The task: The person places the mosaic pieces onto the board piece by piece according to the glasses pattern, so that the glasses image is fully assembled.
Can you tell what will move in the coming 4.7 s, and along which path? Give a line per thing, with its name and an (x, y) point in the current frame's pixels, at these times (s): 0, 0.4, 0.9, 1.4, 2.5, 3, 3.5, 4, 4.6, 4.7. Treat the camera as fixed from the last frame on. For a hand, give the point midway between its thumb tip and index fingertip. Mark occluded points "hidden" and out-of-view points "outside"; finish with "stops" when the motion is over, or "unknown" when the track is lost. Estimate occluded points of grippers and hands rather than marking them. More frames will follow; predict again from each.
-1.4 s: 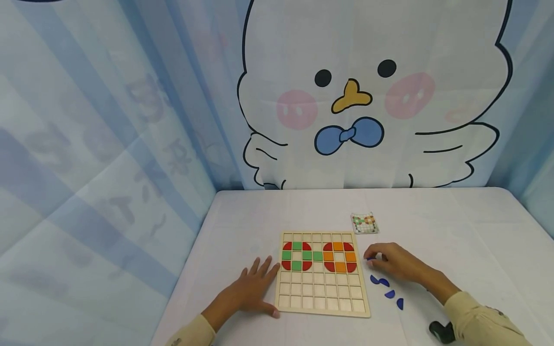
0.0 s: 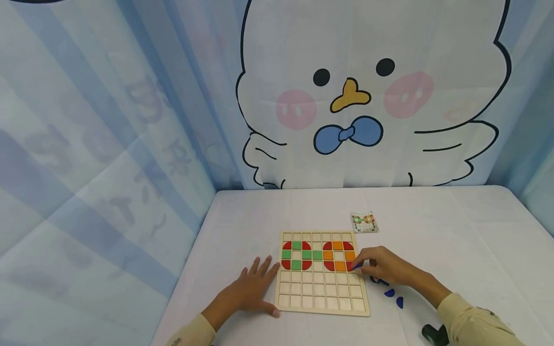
blue semicircle mosaic piece: (357, 267) (357, 270) (353, 276) stops
right hand: (355, 269) (352, 272) (348, 277) (353, 277) (372, 272) (371, 279) (369, 278) (369, 279) (368, 275) (365, 275)

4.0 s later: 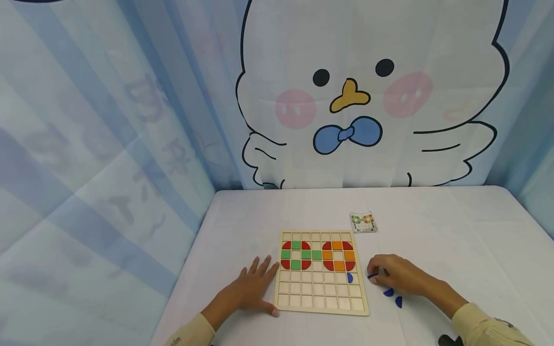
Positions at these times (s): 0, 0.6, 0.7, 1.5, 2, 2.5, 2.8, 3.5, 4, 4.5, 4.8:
blue semicircle mosaic piece: (371, 276) (369, 273) (368, 273) (358, 283) (354, 286) (354, 289) stops
right hand: (369, 279) (367, 275) (364, 275) (354, 285) (351, 287) (356, 288) (355, 290) (377, 275) (379, 279) stops

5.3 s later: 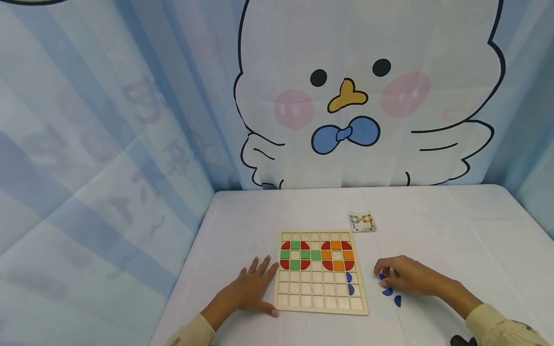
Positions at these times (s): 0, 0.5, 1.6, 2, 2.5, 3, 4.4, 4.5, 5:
blue semicircle mosaic piece: (382, 277) (363, 285) (344, 302) stops
right hand: (376, 281) (360, 286) (343, 302) (343, 303) (343, 301) (363, 281) (427, 280) stops

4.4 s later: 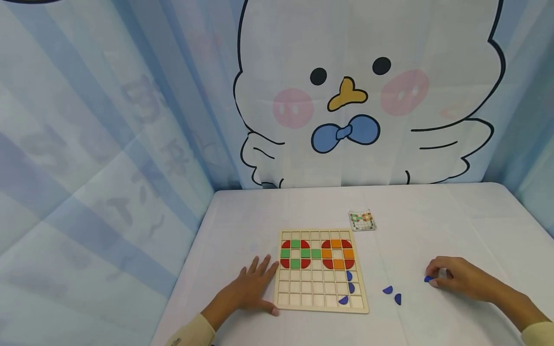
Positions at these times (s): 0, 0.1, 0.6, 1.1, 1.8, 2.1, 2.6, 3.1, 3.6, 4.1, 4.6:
blue semicircle mosaic piece: (429, 279) (428, 278) (426, 278) (409, 266) (356, 262) (345, 266) (332, 267) (313, 268) (292, 269) (286, 273) (287, 274)
right hand: (427, 279) (426, 278) (424, 278) (405, 268) (355, 262) (343, 266) (330, 270) (312, 270) (290, 272) stops

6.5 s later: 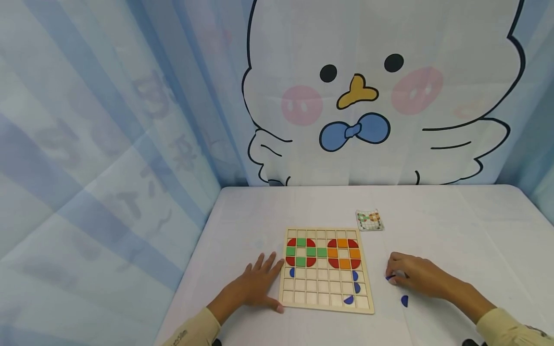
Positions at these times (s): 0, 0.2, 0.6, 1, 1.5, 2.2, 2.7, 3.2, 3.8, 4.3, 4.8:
blue semicircle mosaic piece: (391, 277) (390, 275) (391, 274) (389, 274) (373, 269) (337, 268) (305, 277) (292, 281) stops
right hand: (387, 281) (387, 280) (386, 279) (384, 278) (369, 270) (336, 269) (305, 279) (291, 282) (292, 283) (317, 274) (384, 278)

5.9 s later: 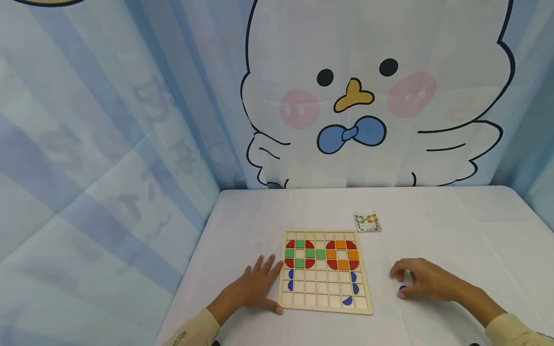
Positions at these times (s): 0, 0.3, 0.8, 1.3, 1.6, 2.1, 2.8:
blue semicircle mosaic piece: (403, 288) (403, 288) (400, 285) (400, 285) (400, 285) (388, 279) (329, 285)
right hand: (394, 286) (396, 286) (393, 283) (396, 286) (396, 286) (383, 282) (330, 285)

